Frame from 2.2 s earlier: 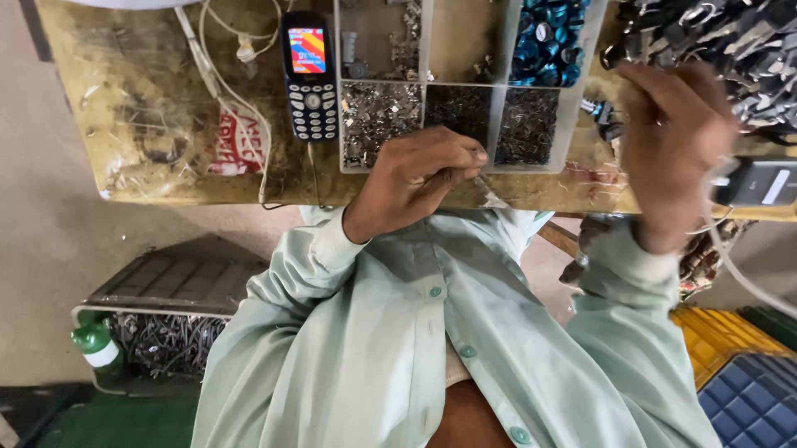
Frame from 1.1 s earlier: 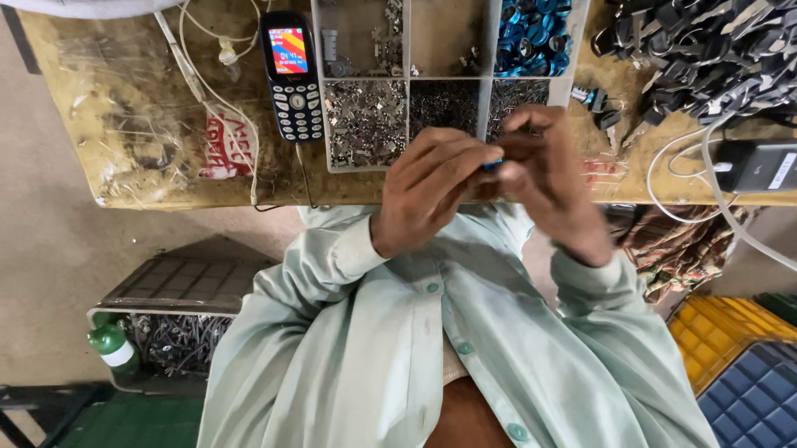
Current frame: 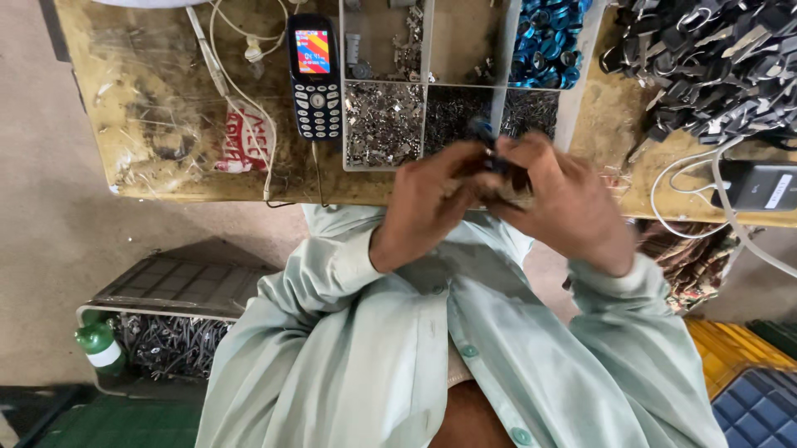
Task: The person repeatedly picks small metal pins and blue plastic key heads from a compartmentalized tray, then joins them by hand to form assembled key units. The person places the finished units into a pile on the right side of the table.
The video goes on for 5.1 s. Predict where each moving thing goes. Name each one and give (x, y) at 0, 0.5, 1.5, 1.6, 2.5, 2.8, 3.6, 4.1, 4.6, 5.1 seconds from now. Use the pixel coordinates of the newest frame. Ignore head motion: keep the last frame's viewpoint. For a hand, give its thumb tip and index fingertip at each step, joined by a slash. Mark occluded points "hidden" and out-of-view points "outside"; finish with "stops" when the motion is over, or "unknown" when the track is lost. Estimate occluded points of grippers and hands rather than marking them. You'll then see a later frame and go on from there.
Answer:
tiny silver metal plate: hidden hidden (466, 150) (478, 142) (472, 144) (474, 140) (468, 150) (463, 142) (485, 151) (484, 155)
left hand: (486, 177)/(485, 152) (395, 142)/(390, 139) (455, 145)/(461, 135) (467, 145)/(471, 134) (458, 146)/(471, 129) (461, 145)/(471, 125) (456, 154)/(462, 151) (456, 148)/(459, 134) (479, 152)/(484, 142) (472, 156)/(475, 146)
right hand: (474, 195)/(506, 133) (468, 145)/(471, 127) (488, 134)/(486, 139) (493, 137)/(486, 142) (486, 139)/(469, 142) (484, 133)/(468, 134) (472, 144)/(490, 121) (530, 131)/(535, 126) (506, 155)/(509, 149) (488, 156)/(498, 152)

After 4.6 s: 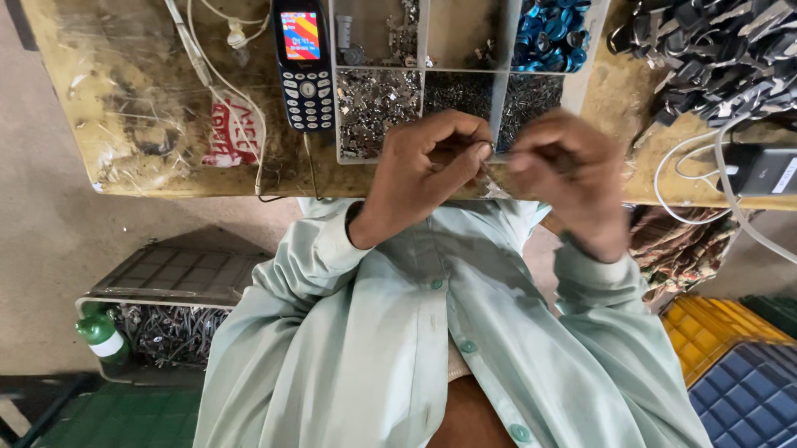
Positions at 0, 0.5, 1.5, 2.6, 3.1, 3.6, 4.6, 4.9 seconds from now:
tiny silver metal plate: (488, 148) (487, 153) (452, 160) hidden hidden hidden hidden hidden
left hand: (482, 149)/(487, 138) (475, 155)/(478, 144) (445, 160)/(450, 161) (457, 172)/(444, 175) (471, 163)/(475, 149) (470, 163)/(476, 151) (483, 172)/(501, 123) (489, 168)/(498, 141)
right hand: (511, 153)/(514, 146) (492, 153)/(502, 149) unknown

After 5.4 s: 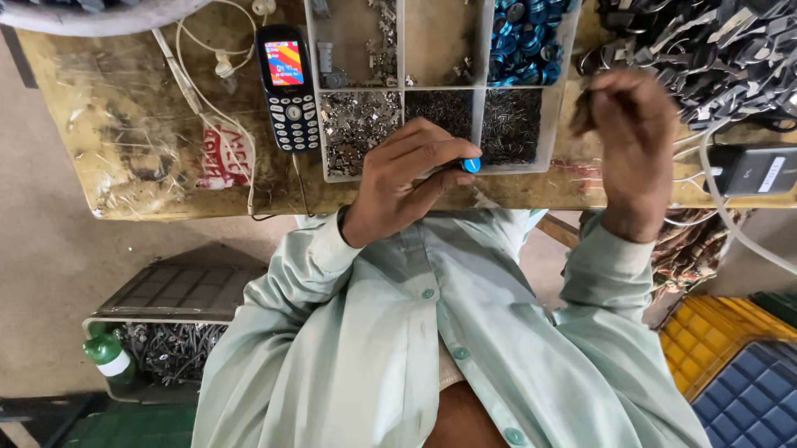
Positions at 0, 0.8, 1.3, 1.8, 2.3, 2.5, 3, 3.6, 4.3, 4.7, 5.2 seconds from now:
shiny blue cap: (471, 164) (473, 164) (519, 130) (567, 95) stops
black-headed key pair: (588, 109) (520, 163) (524, 149) (588, 102) stops
tiny silver metal plate: hidden hidden hidden hidden hidden (409, 152) (450, 148) (454, 163) (460, 172) (462, 176) (445, 145)
left hand: (472, 177)/(474, 147) (469, 176)/(476, 145) (464, 188)/(458, 143) (371, 154)/(364, 151) (361, 156)/(369, 137) (401, 151)/(405, 139) (443, 155)/(448, 133) (441, 164)/(448, 146) (454, 177)/(458, 169) (458, 175)/(459, 169) (440, 149)/(445, 145)
right hand: (596, 97)/(603, 73) (525, 161)/(524, 145) (547, 156)/(575, 93) (451, 146)/(454, 131) (450, 142)/(454, 133) (462, 148)/(461, 143) (467, 152)/(473, 142) (468, 161)/(468, 149) (513, 150)/(516, 138) (520, 138)/(523, 132) (506, 147)/(514, 136)

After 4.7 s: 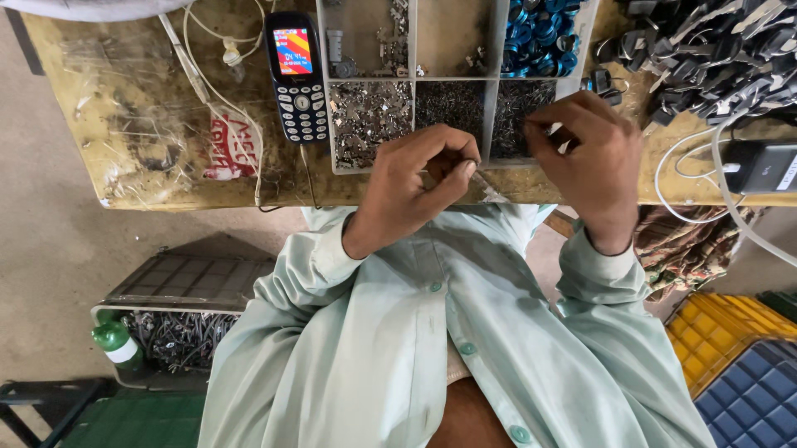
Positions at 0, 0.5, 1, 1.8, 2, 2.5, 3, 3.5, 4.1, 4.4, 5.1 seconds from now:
grey lock cylinder: (344, 68) (344, 68) (344, 68) (344, 68) (344, 68) (387, 95) (426, 121) (464, 144) (465, 149) (475, 143) (474, 148)
tiny silver metal plate: (474, 165) (457, 134) (475, 149) (458, 155) (452, 164) (440, 185) (442, 179) (445, 158) hidden hidden hidden
left hand: (470, 165)/(471, 158) (452, 138)/(457, 134) (468, 150)/(471, 146) (455, 160)/(457, 153) (450, 174)/(449, 165) (434, 190)/(440, 189) (434, 183)/(436, 177) (440, 161)/(437, 162) (449, 155)/(442, 157) (459, 168)/(455, 136) (458, 175)/(468, 158)
right hand: (533, 128)/(536, 122) (519, 138)/(527, 126) (513, 146)/(520, 140) (469, 164)/(476, 150) (464, 172)/(468, 163) (346, 63)/(322, 46) unknown

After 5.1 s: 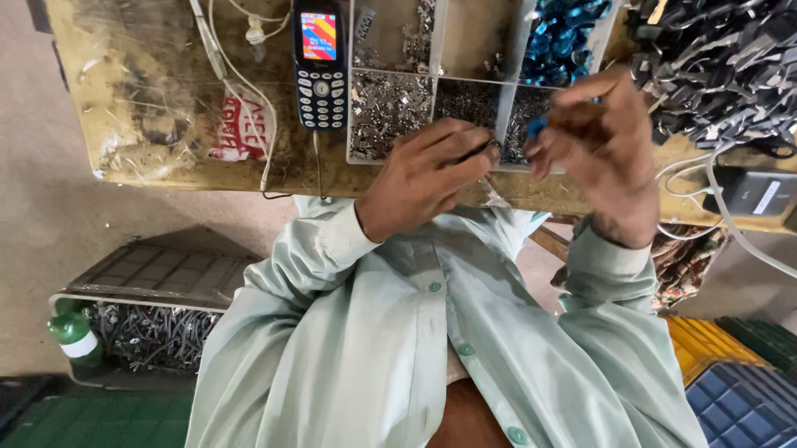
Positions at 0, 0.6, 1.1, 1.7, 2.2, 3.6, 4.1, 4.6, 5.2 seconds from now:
black-headed key pair: (610, 108) (610, 108) (610, 108) (607, 109) (606, 150) (514, 180) hidden hidden hidden
grey lock cylinder: (488, 151) (491, 159) (486, 164) (481, 171) (493, 173) (488, 179) hidden hidden hidden
shiny blue cap: (537, 128) (499, 158) (501, 174) (492, 169) (505, 171) (496, 183) hidden hidden hidden
left hand: (471, 176)/(486, 159) (480, 182)/(500, 158) (470, 181)/(494, 162) (489, 175)/(498, 149) (498, 179)/(509, 151) (489, 198)/(489, 184) (411, 139)/(399, 140) (398, 138)/(398, 129) (400, 134)/(401, 122)
right hand: (548, 121)/(548, 109) (509, 167)/(512, 145) (493, 181)/(514, 170) (610, 115)/(636, 94) (581, 137)/(619, 120) (485, 208)/(507, 163) (465, 155)/(469, 137) (481, 144)/(485, 131) (487, 148)/(485, 140)

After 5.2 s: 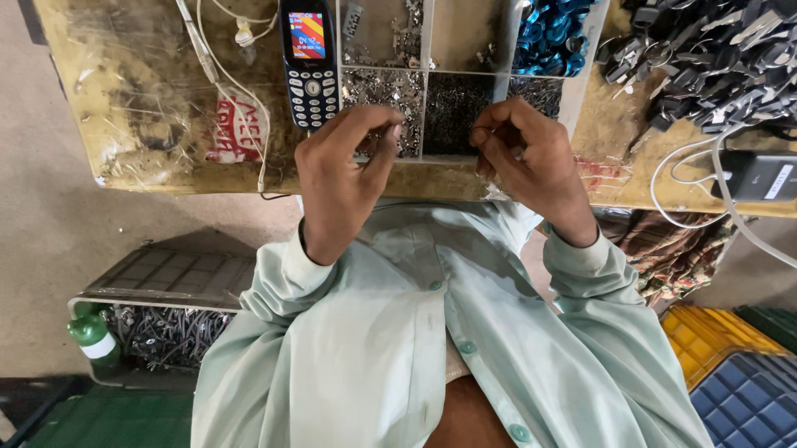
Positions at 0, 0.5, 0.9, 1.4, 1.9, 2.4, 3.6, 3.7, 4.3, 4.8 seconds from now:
tiny silver metal plate: hidden hidden (405, 120) (469, 140) hidden hidden (480, 137) (475, 134) (481, 150) (472, 140)
left hand: (394, 128)/(394, 115) (389, 117)/(390, 100) (393, 114)/(400, 104) (459, 142)/(462, 126) (448, 106)/(448, 93) (466, 131)/(467, 116) (467, 141)/(474, 126) (460, 139)/(468, 125) (469, 157)/(474, 147) (463, 142)/(467, 133)
right hand: (485, 139)/(483, 131) (478, 140)/(482, 132) (480, 135)/(483, 132) (496, 139)/(482, 146) (506, 131)/(504, 133) (503, 122)/(498, 126) (488, 131)/(486, 129) (488, 133)/(486, 122) (492, 146)/(479, 118) (523, 122)/(529, 112)

